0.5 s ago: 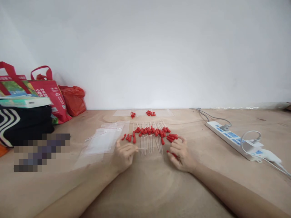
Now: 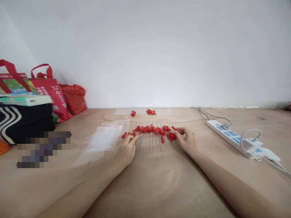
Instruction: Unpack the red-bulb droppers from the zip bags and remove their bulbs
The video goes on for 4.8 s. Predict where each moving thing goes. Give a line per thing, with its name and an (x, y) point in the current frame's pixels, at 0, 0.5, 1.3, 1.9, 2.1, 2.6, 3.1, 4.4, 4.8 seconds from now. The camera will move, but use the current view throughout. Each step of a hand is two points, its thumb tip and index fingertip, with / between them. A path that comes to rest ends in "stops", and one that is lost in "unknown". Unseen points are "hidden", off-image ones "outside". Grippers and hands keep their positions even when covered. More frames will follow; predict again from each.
clear dropper tube: (137, 136) (141, 143) hidden hidden hidden hidden hidden hidden hidden
clear dropper tube: hidden hidden hidden hidden (165, 123) (155, 130) (147, 149) (137, 135) (137, 141)
red rubber bulb: hidden hidden (168, 129) (168, 129) (169, 128) (165, 135) (157, 149) (174, 134) (170, 138)
left hand: (132, 144)/(139, 137) (140, 145)/(142, 140) (137, 146)/(142, 140) (137, 146)/(141, 141) (136, 147)/(141, 142) (138, 144)/(141, 136) (145, 149)/(145, 150) (133, 142)/(139, 135) (133, 142)/(140, 140)
right hand: (176, 132)/(176, 130) (174, 133)/(175, 134) (171, 128)/(172, 130) (170, 129)/(170, 130) (168, 130)/(169, 130) (168, 137)/(166, 136) (157, 153)/(155, 147) (173, 136)/(170, 134) (167, 138)/(168, 139)

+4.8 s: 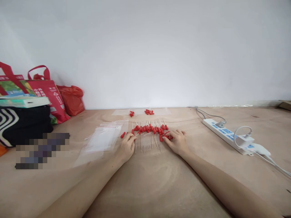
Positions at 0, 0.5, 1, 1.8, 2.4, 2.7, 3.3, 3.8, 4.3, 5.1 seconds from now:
clear dropper tube: hidden hidden hidden (159, 127) (147, 151) (146, 153) (139, 143) (138, 136) (141, 142) hidden
red rubber bulb: hidden hidden (167, 128) (167, 131) (156, 150) (155, 153) (166, 138) (168, 136) (167, 137) hidden
left hand: (132, 141)/(139, 139) (138, 145)/(141, 137) (140, 154)/(139, 137) (136, 146)/(138, 133) (146, 151)/(147, 151) (146, 152)/(145, 155) (137, 145)/(140, 144) (135, 141)/(141, 138) (142, 146)/(143, 140) (140, 148)/(138, 137)
right hand: (165, 137)/(166, 138) (165, 135)/(165, 138) (164, 130)/(166, 132) (166, 134)/(166, 136) (156, 153)/(155, 148) (157, 154)/(156, 154) (168, 139)/(165, 138) (167, 136)/(169, 138) (166, 136)/(166, 138) (158, 130)/(160, 132)

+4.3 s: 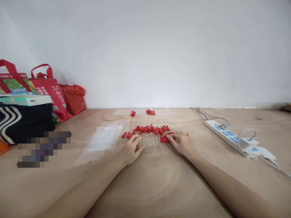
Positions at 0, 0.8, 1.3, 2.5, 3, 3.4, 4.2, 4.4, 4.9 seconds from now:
clear dropper tube: hidden hidden (153, 139) (147, 152) (135, 135) (139, 139) hidden hidden hidden
red rubber bulb: hidden (163, 129) (164, 142) (160, 151) (176, 133) (174, 135) hidden hidden hidden
left hand: (143, 146)/(144, 140) (142, 148)/(139, 137) (144, 147)/(145, 135) (142, 150)/(142, 153) (133, 140)/(140, 133) (138, 141)/(142, 137) (135, 140)/(138, 137) (132, 138)/(136, 136) (136, 141)/(138, 132)
right hand: (168, 137)/(167, 138) (159, 131)/(162, 132) (166, 144)/(164, 142) (164, 151)/(163, 153) (175, 134)/(174, 132) (171, 136)/(172, 136) (170, 127)/(172, 130) (167, 127)/(170, 130) (167, 130)/(168, 131)

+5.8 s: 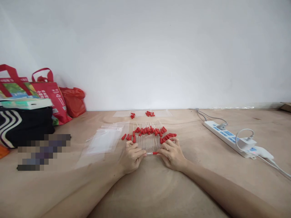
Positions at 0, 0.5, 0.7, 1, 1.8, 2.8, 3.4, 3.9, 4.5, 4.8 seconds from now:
clear dropper tube: (148, 154) (149, 155) (140, 143) (137, 136) (139, 143) hidden hidden hidden hidden hidden
red rubber bulb: (156, 153) (157, 155) (166, 143) (171, 130) (174, 131) hidden hidden (172, 132) stops
clear dropper tube: hidden hidden hidden hidden hidden hidden (161, 124) (143, 148) (146, 153) (138, 144)
red rubber bulb: hidden hidden hidden hidden hidden (164, 130) (167, 127) (151, 148) (153, 153) (163, 141)
left hand: (145, 153)/(145, 156) (143, 154)/(143, 157) (135, 146)/(137, 146) (134, 140)/(137, 135) (139, 145)/(139, 141) (140, 148)/(138, 143) (136, 145)/(137, 143) (144, 147)/(145, 146) (142, 150)/(143, 153) (136, 146)/(138, 146)
right hand: (159, 154)/(157, 154) (162, 156)/(161, 156) (167, 145)/(165, 145) (172, 133)/(169, 131) (177, 131)/(176, 133) (165, 128)/(167, 131) (164, 126)/(167, 130) (153, 149)/(156, 150) (155, 153)/(156, 156) (165, 142)/(163, 143)

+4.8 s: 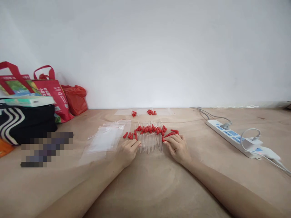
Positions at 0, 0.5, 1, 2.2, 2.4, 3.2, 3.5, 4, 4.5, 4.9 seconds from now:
clear dropper tube: (140, 142) (137, 137) (138, 145) hidden hidden hidden hidden hidden hidden hidden
red rubber bulb: (165, 140) (177, 129) (179, 129) hidden hidden hidden hidden hidden hidden hidden
clear dropper tube: hidden hidden hidden (150, 132) (145, 146) (146, 154) (136, 144) (135, 136) (138, 143) hidden
red rubber bulb: hidden hidden hidden (160, 135) (155, 148) (154, 154) (168, 141) (174, 130) (175, 132) hidden
left hand: (137, 145)/(139, 144) (136, 141)/(142, 137) (145, 155)/(144, 139) (140, 145)/(142, 135) (143, 146)/(146, 139) (146, 153)/(145, 155) (136, 146)/(138, 146) (133, 140)/(140, 135) (141, 144)/(141, 138) (136, 139)/(138, 138)
right hand: (167, 141)/(165, 142) (178, 129)/(177, 130) (179, 129)/(178, 130) (160, 137)/(160, 138) (157, 149)/(156, 148) (156, 156)/(157, 157) (166, 143)/(166, 146) (174, 130)/(175, 130) (175, 131)/(176, 132) (164, 131)/(166, 132)

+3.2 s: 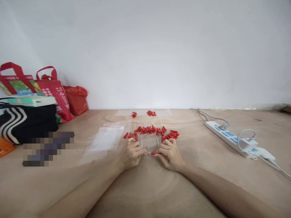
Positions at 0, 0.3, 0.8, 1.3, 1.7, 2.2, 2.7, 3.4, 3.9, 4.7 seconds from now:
clear dropper tube: (147, 153) (137, 143) (136, 135) (139, 142) hidden hidden hidden hidden hidden hidden
red rubber bulb: (154, 153) (168, 141) (173, 130) (175, 132) hidden hidden hidden hidden hidden hidden
clear dropper tube: hidden hidden hidden hidden hidden (156, 125) (147, 150) (147, 152) (149, 153) (138, 136)
red rubber bulb: hidden hidden hidden hidden hidden (161, 129) (155, 149) (154, 153) (156, 153) (172, 133)
left hand: (146, 152)/(145, 154) (136, 145)/(138, 145) (134, 139)/(141, 135) (141, 144)/(142, 138) (136, 139)/(139, 138) (134, 139)/(137, 136) (147, 151)/(149, 147) (147, 152)/(147, 154) (148, 153)/(147, 155) (137, 140)/(139, 132)
right hand: (156, 155)/(157, 156) (166, 142)/(166, 145) (173, 130)/(174, 130) (174, 131)/(175, 132) (164, 131)/(165, 132) (160, 129)/(161, 132) (160, 151)/(157, 150) (156, 154)/(156, 154) (158, 155)/(157, 156) (172, 133)/(171, 132)

